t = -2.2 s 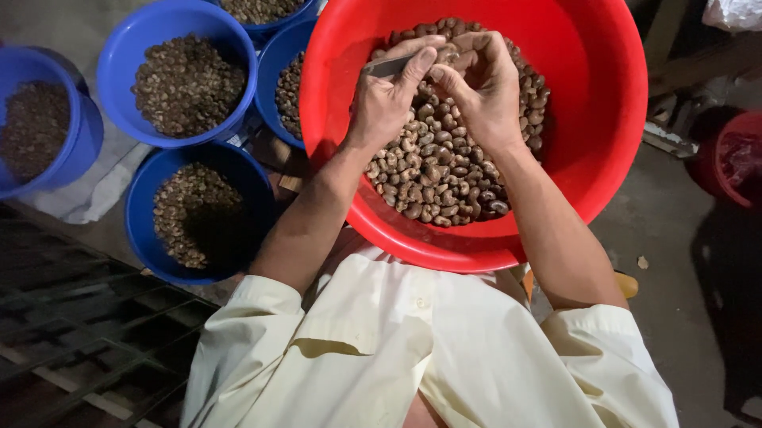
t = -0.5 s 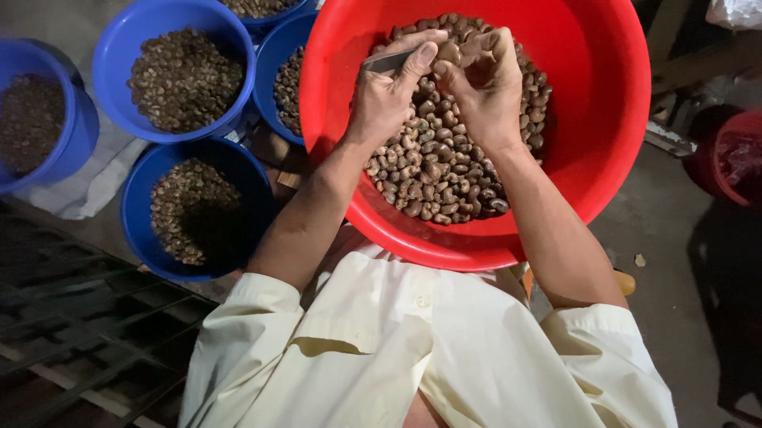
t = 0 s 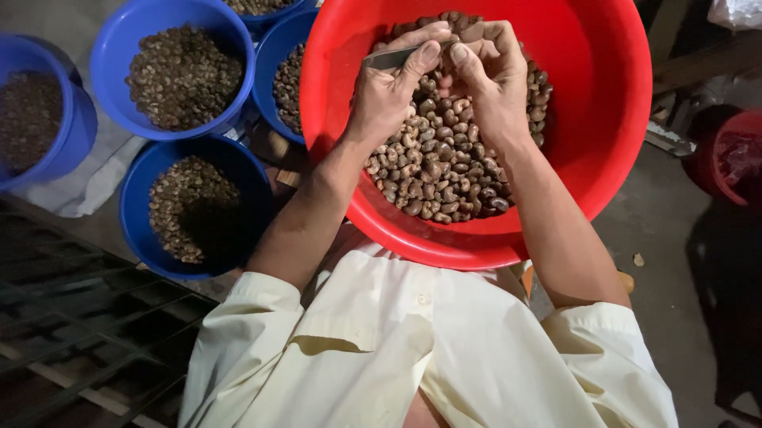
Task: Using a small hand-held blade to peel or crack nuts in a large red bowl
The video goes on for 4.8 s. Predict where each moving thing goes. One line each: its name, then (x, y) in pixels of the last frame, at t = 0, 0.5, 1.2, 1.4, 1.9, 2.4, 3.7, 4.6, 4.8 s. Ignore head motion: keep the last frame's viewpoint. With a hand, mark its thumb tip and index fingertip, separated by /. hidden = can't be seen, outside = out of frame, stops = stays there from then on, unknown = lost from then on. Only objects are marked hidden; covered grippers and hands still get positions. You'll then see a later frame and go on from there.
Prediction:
small dark metal blade: (391, 58) (393, 59) (401, 65) (405, 69) (398, 63) (399, 63) (405, 64) stops
brown cashew nut: (450, 52) (450, 57) (452, 59) (453, 60) (450, 59) (450, 59) (445, 67) stops
left hand: (435, 48)/(448, 35) (433, 49)/(446, 39) (441, 59)/(452, 46) (441, 61)/(451, 48) (433, 55)/(444, 43) (436, 55)/(447, 46) (435, 59)/(443, 56) stops
right hand: (456, 46)/(466, 43) (440, 59)/(455, 50) (436, 67)/(445, 43) (435, 67)/(443, 46) (436, 66)/(442, 54) (438, 62)/(443, 60) (432, 74)/(438, 79) stops

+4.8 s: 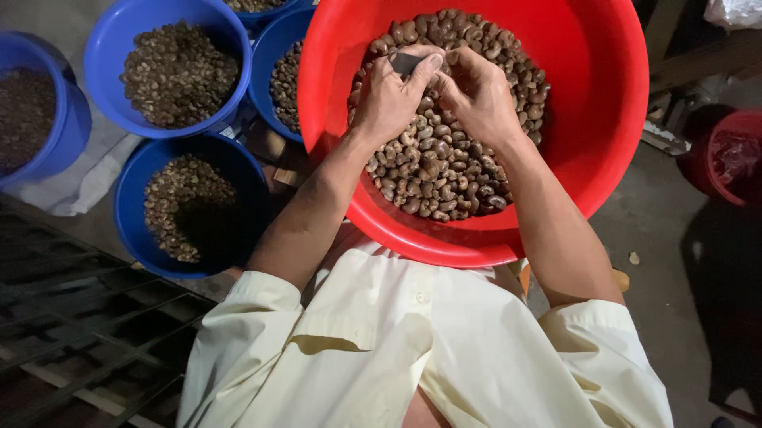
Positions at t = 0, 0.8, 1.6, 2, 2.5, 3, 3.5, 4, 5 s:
small dark metal blade: (406, 63) (405, 64) (396, 55) (397, 57) (385, 56) (381, 55) (393, 61) (395, 56) (409, 70)
brown cashew nut: (444, 67) (445, 64) (446, 53) (447, 53) (482, 32) hidden hidden hidden hidden
left hand: (436, 57)/(442, 55) (437, 58)/(442, 53) (432, 51)/(443, 41) (435, 51)/(444, 39) (428, 42)/(439, 35) (420, 52)/(429, 63) (432, 55)/(439, 68) (429, 51)/(435, 71) (444, 65)/(450, 55)
right hand: (430, 71)/(440, 77) (433, 69)/(439, 72) (442, 58)/(438, 59) (443, 57)/(436, 58) (476, 45)/(475, 42) (668, 157)/(658, 158) (579, 207)/(576, 204) (549, 64)/(539, 69) (460, 105)/(454, 96)

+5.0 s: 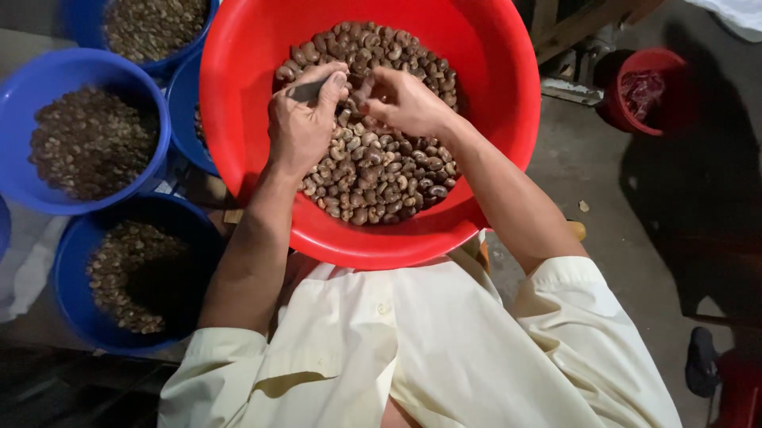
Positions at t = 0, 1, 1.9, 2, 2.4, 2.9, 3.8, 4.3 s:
grey-brown cashew nut: (361, 94) (364, 78) (356, 80) (356, 80) (355, 75) (356, 71) (353, 74) (356, 78)
right hand: (374, 110)/(366, 103) (355, 87)/(347, 60) (350, 92)/(350, 54) (347, 96)/(350, 56) (349, 90)/(349, 60) (352, 87)/(354, 56) (353, 89)/(348, 54) (349, 92)/(346, 56)

